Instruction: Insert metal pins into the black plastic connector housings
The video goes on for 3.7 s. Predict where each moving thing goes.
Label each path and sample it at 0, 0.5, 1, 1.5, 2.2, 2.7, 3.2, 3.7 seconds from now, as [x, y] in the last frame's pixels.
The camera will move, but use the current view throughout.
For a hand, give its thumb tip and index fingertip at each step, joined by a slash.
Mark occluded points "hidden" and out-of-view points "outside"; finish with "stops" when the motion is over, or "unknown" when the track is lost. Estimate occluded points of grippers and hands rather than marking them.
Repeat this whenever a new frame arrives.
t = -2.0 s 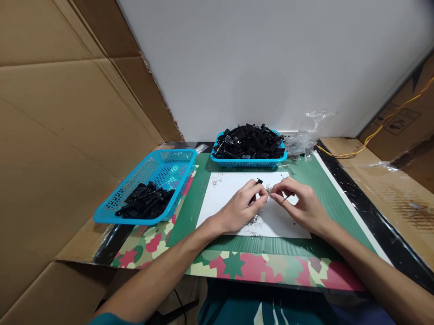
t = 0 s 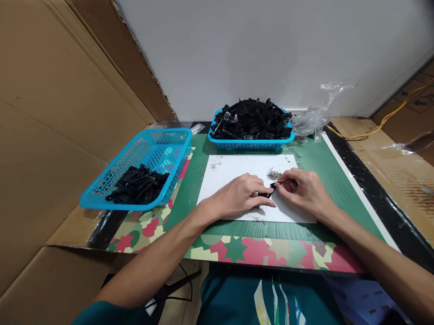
black plastic connector housing: [268, 192] [268, 192] [269, 192] [270, 192] [259, 169] [253, 159] [257, 162] [264, 167]
thin metal pin: [276, 182] [276, 183] [278, 180] [279, 176] [271, 190] [265, 200] [273, 195] [268, 190]
left hand: [275, 206]/[276, 199] [276, 207]/[275, 201] [274, 210]/[274, 201] [273, 207]/[275, 203] [264, 172]/[267, 168] [258, 164]/[253, 156] [260, 168]/[257, 161] [262, 177]/[266, 178]
right hand: [280, 185]/[279, 188] [279, 185]/[279, 191] [292, 172]/[279, 173] [278, 175]/[282, 177] [287, 171]/[283, 174] [265, 212]/[269, 212] [274, 204]/[270, 205] [274, 198]/[278, 205]

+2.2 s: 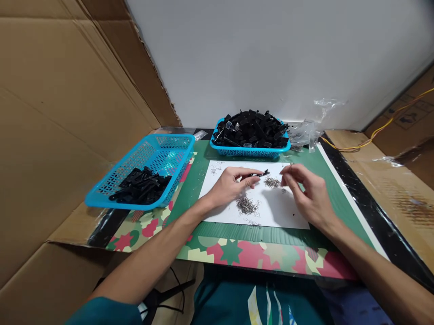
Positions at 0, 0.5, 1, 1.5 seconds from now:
black plastic connector housing: [256, 175] [251, 166] [255, 168] [261, 173]
thin metal pin: [267, 195] [262, 204] [269, 201] [265, 195]
left hand: [261, 178]/[264, 174] [255, 170]/[251, 162] [258, 174]/[255, 168] [259, 183]/[263, 184]
right hand: [282, 178]/[279, 180] [262, 216]/[265, 217] [270, 208]/[266, 210] [269, 203]/[274, 210]

